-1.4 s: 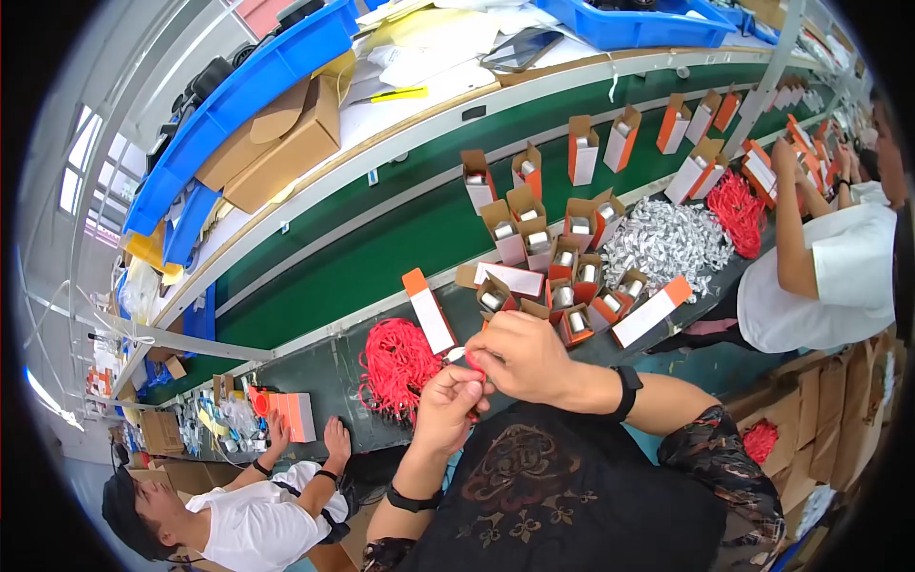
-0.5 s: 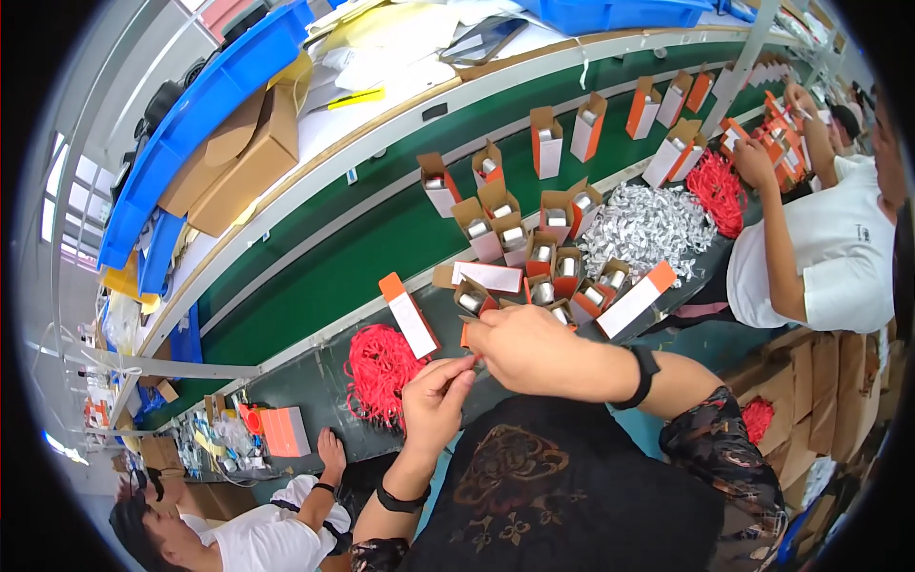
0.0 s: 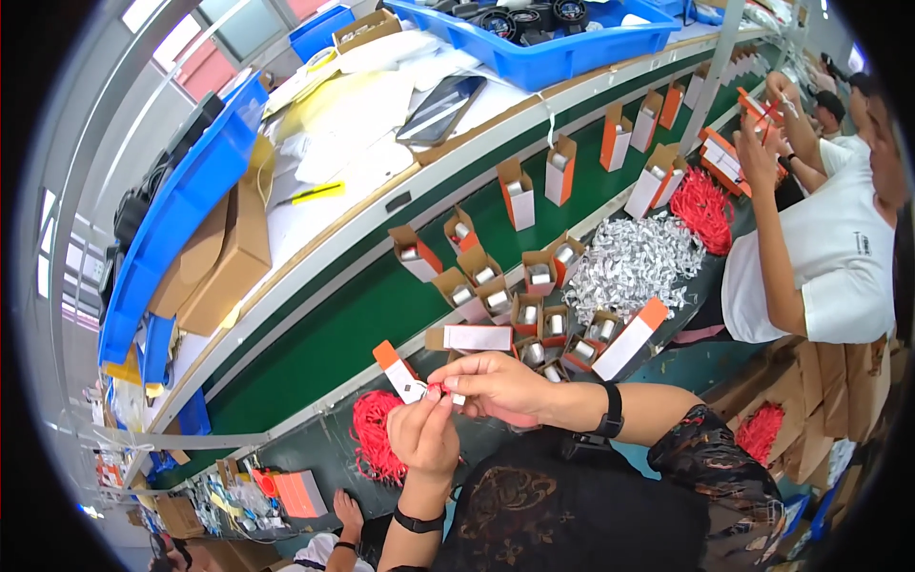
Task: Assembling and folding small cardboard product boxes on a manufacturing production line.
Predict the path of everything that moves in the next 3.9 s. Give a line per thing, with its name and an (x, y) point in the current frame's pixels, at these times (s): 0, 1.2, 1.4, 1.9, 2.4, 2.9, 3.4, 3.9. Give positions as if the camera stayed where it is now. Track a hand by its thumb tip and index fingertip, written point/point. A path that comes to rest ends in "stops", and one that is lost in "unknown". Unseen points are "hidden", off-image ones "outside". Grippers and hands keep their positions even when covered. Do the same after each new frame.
orange and white product box: (518, 197) (510, 218) (502, 217) (497, 317) (470, 444) (483, 465) (495, 494) (501, 497)
left hand: (451, 401)/(446, 408) (431, 432)/(424, 429) (430, 440)/(420, 433) (461, 424)/(420, 403) (469, 451)/(431, 414) (510, 486)/(496, 437) (477, 481)/(430, 426) (472, 452)/(450, 433)
right hand: (449, 384)/(433, 384) (519, 201)/(518, 200) (510, 213)/(513, 213) (539, 337)/(537, 331) (506, 471)/(500, 461) (494, 473)/(486, 407) (473, 463)/(469, 435) (472, 460)/(471, 433)

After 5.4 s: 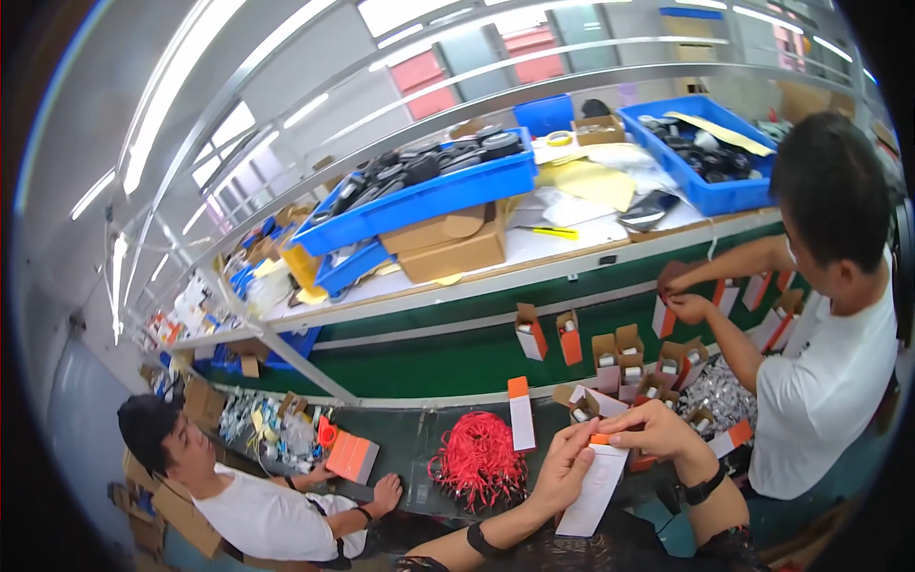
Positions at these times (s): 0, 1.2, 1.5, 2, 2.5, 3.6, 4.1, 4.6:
orange and white product box: (592, 483) (504, 466) (484, 466) (476, 474) (466, 473) (458, 486) (475, 479) (390, 438)
left hand: (593, 451)/(594, 422) (514, 482)/(489, 434) (494, 485)/(476, 435) (478, 486)/(472, 442) (474, 481)/(460, 437) (469, 489)/(471, 460) (477, 498)/(476, 468) (399, 453)/(380, 439)
right hand: (612, 444)/(601, 431) (511, 448)/(505, 437) (491, 447)/(487, 433) (483, 441)/(487, 438) (467, 446)/(471, 439) (454, 464)/(452, 457) (483, 468)/(483, 434) (623, 504)/(632, 488)

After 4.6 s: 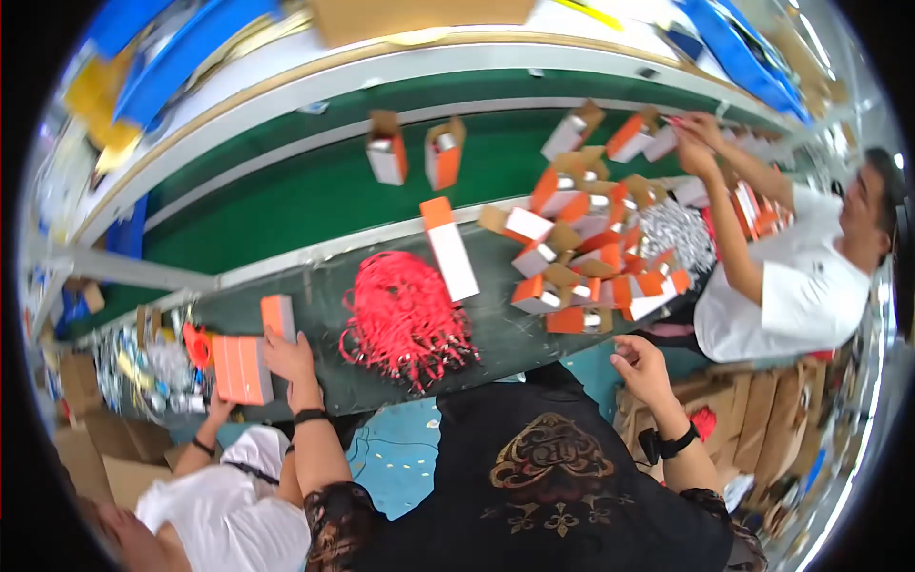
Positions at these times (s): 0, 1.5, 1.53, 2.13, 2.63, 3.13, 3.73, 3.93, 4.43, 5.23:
red lanyard: hidden (407, 336) (402, 327) (367, 289) (373, 371) (580, 371) (575, 331) (581, 340) (620, 312) (641, 282)
small white cable: hidden (685, 257) (688, 258) (660, 343) (604, 322) (568, 322) (581, 349) (612, 323) (688, 278) (618, 255)
left hand: (296, 335)/(267, 325) (423, 330)/(416, 331) (416, 321)/(410, 322) (361, 279)/(361, 281) (315, 399)/(313, 389) (616, 424)/(604, 393) (563, 330)/(561, 280) (533, 321)/(521, 269) (531, 332)/(515, 315) (666, 268)/(662, 269)
right hand: (614, 360)/(617, 340) (686, 253)/(680, 256) (687, 258)/(683, 260) (662, 345)/(665, 346) (620, 321)/(616, 317) (572, 386)/(560, 345) (592, 369)/(584, 366) (621, 347)/(599, 346) (692, 307)/(672, 305) (617, 303)/(606, 281)

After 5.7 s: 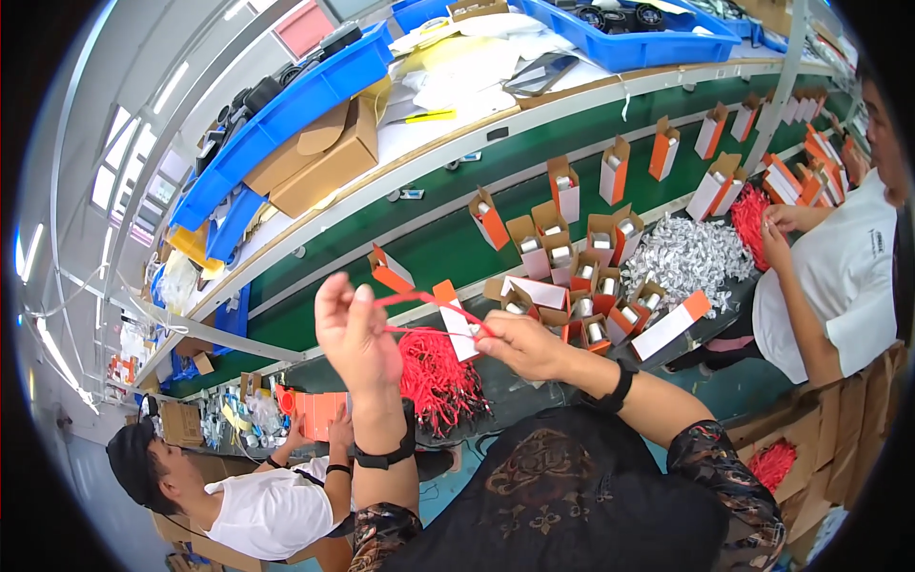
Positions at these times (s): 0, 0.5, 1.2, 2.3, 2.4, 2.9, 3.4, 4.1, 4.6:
red lanyard: (423, 299) (495, 332) (500, 324) (522, 391) (525, 377) (535, 410) (508, 374) (525, 348) (526, 346)
small white cable: (478, 332) (495, 311) (537, 312) (506, 402) (527, 385) (524, 420) (490, 357) (514, 341) (516, 341)
left hand: (367, 291)/(350, 279) (476, 360)/(458, 321) (474, 329)/(495, 343) (499, 360)/(509, 373) (506, 358)/(508, 365) (518, 384)/(519, 380) (497, 387)/(498, 381) (532, 368)/(528, 361) (537, 362)/(539, 358)
right hand: (483, 347)/(483, 345) (494, 337)/(504, 330) (516, 311)/(511, 312) (533, 392)/(524, 388) (542, 390)/(537, 383) (544, 409)/(539, 407) (515, 365)/(509, 362) (532, 349)/(531, 335) (533, 347)/(525, 344)

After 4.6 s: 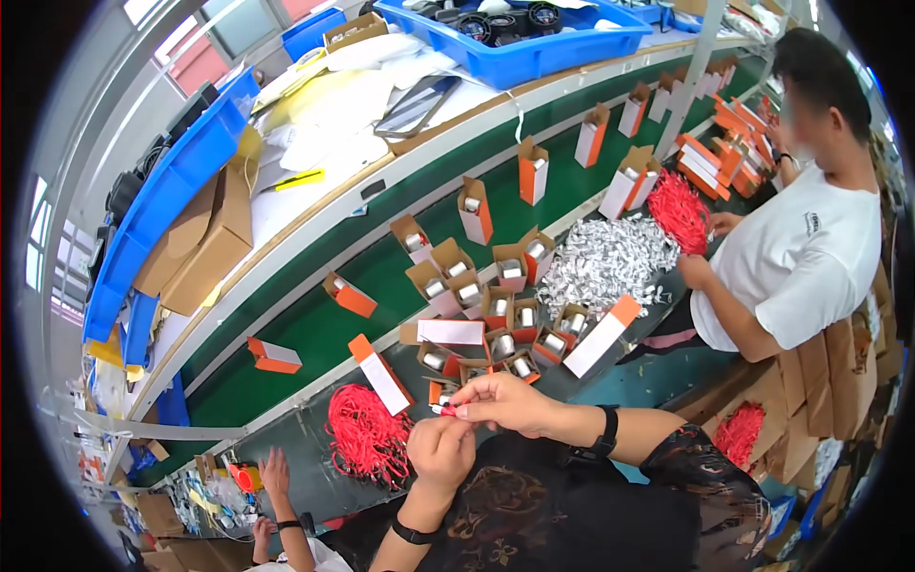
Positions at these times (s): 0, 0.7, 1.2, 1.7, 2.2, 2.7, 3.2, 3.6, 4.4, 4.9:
red lanyard: (449, 410) (549, 183) hidden hidden hidden hidden hidden hidden hidden hidden
orange and white product box: (533, 173) (533, 173) (519, 185) (525, 191) (541, 244) (446, 478) (441, 500) (447, 503) (476, 485) (468, 482)
left hand: (465, 424)/(465, 422) (425, 445)/(423, 434) (431, 480)/(424, 469) (434, 462)/(430, 454) (479, 437)/(460, 418) (466, 459)/(389, 410) (446, 463)/(424, 440) (445, 466)/(417, 438) (519, 465)/(453, 418) (517, 468)/(443, 409)
right hand: (456, 412)/(448, 406) (547, 184)/(547, 187) (518, 176)/(519, 173) (529, 204)/(529, 200) (586, 256)/(579, 237) (466, 444)/(457, 396) (443, 464)/(424, 412) (462, 474)/(438, 448) (491, 432)/(468, 419) (482, 426)/(462, 415)

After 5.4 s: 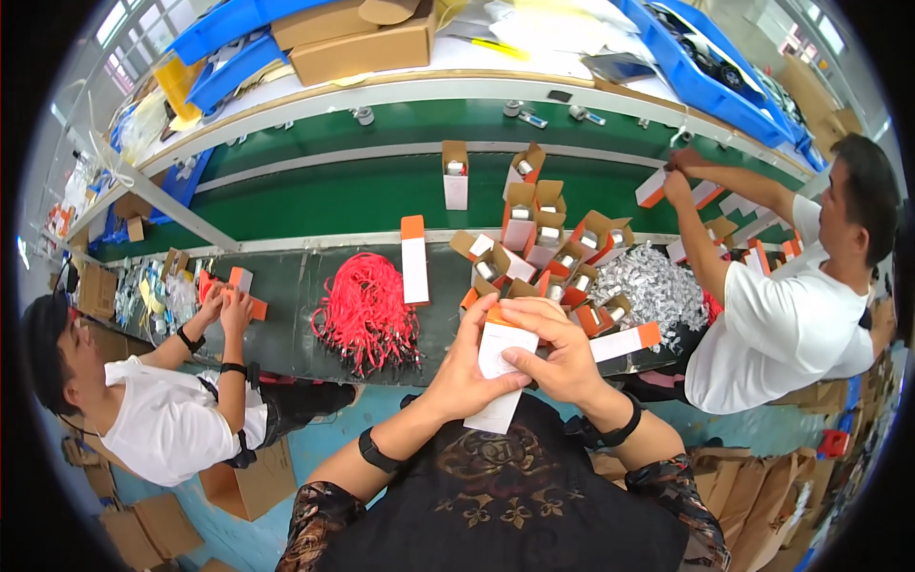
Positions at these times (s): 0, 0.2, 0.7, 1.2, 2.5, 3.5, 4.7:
orange and white product box: (502, 372) (487, 377) (412, 325) (301, 298) hidden hidden hidden
red lanyard: hidden hidden hidden hidden (299, 269) (315, 303) hidden
left hand: (529, 381)/(492, 295) (507, 385)/(469, 303) (417, 352)/(391, 311) (309, 315)/(283, 300) (281, 266)/(277, 256) (301, 275)/(298, 266) (534, 356)/(562, 326)
right hand: (510, 356)/(502, 318) (490, 352)/(479, 325) (469, 313)/(462, 273) (573, 402)/(576, 391) (534, 354)/(534, 341) (429, 364)/(422, 322) (557, 377)/(569, 369)

